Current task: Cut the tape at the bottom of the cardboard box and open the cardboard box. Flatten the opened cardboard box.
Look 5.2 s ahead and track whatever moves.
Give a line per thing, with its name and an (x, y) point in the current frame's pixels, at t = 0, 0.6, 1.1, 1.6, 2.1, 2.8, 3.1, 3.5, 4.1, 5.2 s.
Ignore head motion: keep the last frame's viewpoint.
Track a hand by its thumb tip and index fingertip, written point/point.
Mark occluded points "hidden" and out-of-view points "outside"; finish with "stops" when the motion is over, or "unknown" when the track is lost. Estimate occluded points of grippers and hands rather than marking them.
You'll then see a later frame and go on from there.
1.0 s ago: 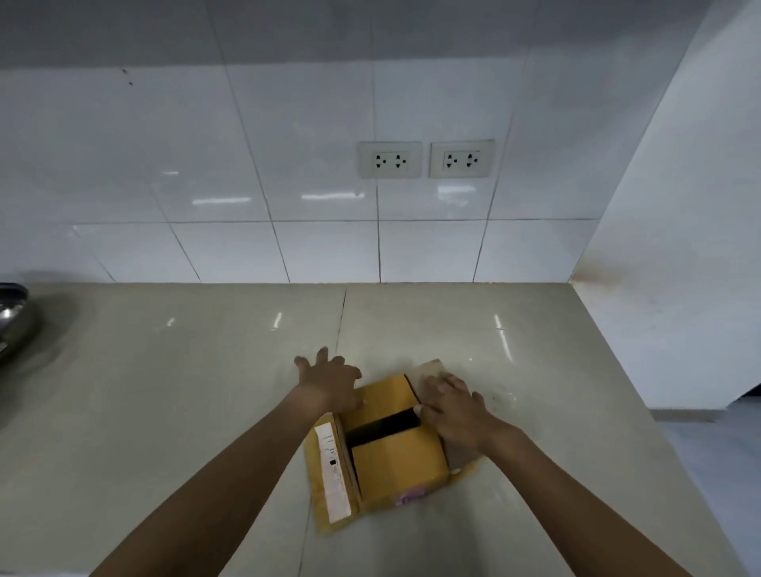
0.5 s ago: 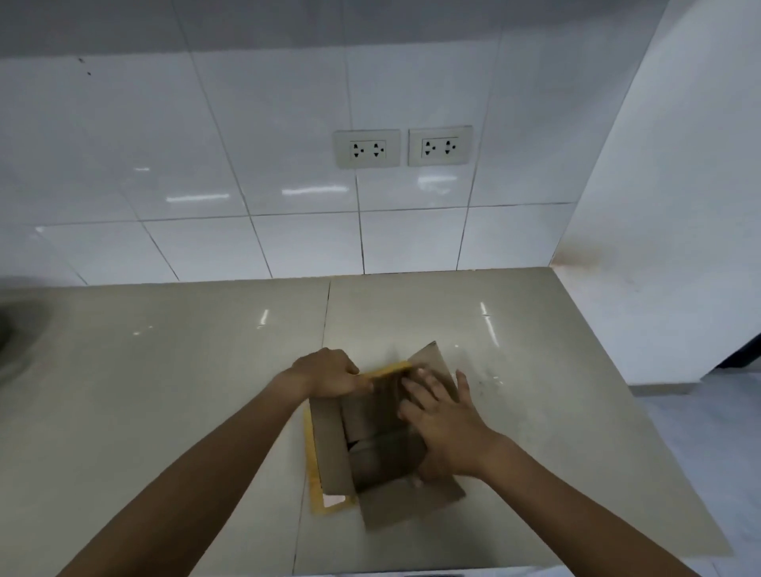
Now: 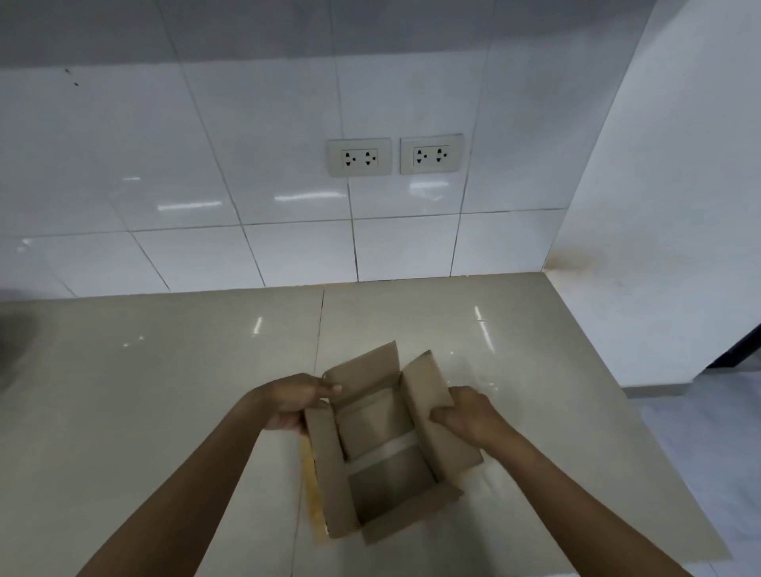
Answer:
yellow-brown cardboard box: (385, 446) (379, 423) (377, 430) (387, 433) (376, 455) (378, 453) (375, 455) (375, 456) (370, 458) (509, 491)
left hand: (344, 391)/(343, 399) (317, 400)/(353, 378) (353, 359)/(349, 386) (346, 410)/(352, 419) (328, 414)/(293, 398) (373, 449)/(367, 416) (377, 490)/(367, 410) (378, 502)/(364, 412) (329, 426)/(284, 440) (446, 449)/(430, 401)
right hand: (431, 409)/(439, 397) (417, 469)/(414, 420) (411, 391)/(429, 394) (405, 384)/(416, 369) (371, 444)/(382, 417) (376, 457)/(379, 414) (384, 458)/(382, 409) (382, 460)/(385, 413) (434, 418)/(468, 410) (621, 485)/(620, 459)

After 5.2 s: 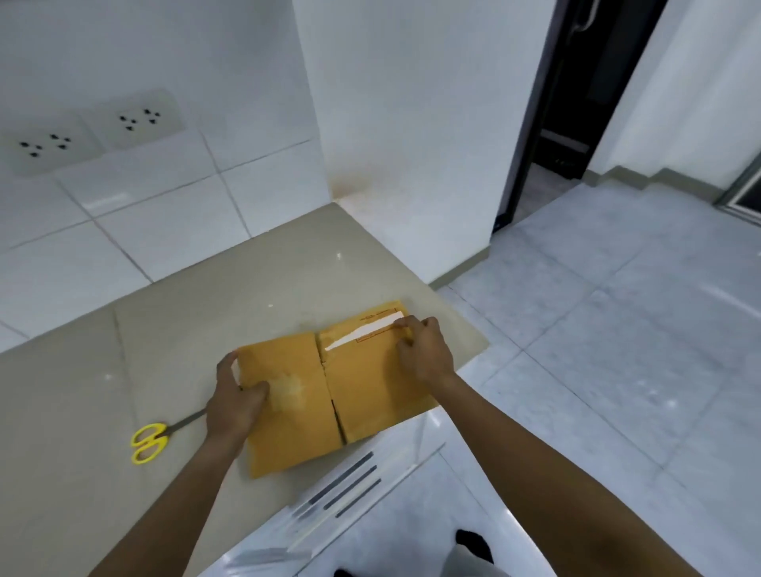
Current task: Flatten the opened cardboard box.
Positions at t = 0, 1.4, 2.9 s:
yellow-brown cardboard box: (331, 387) (583, 336) (478, 271)
left hand: (264, 385)/(238, 353) (530, 364)/(517, 342) (473, 283)/(450, 276)
right hand: (404, 335)/(402, 318) (640, 316)/(644, 312) (496, 261)/(493, 259)

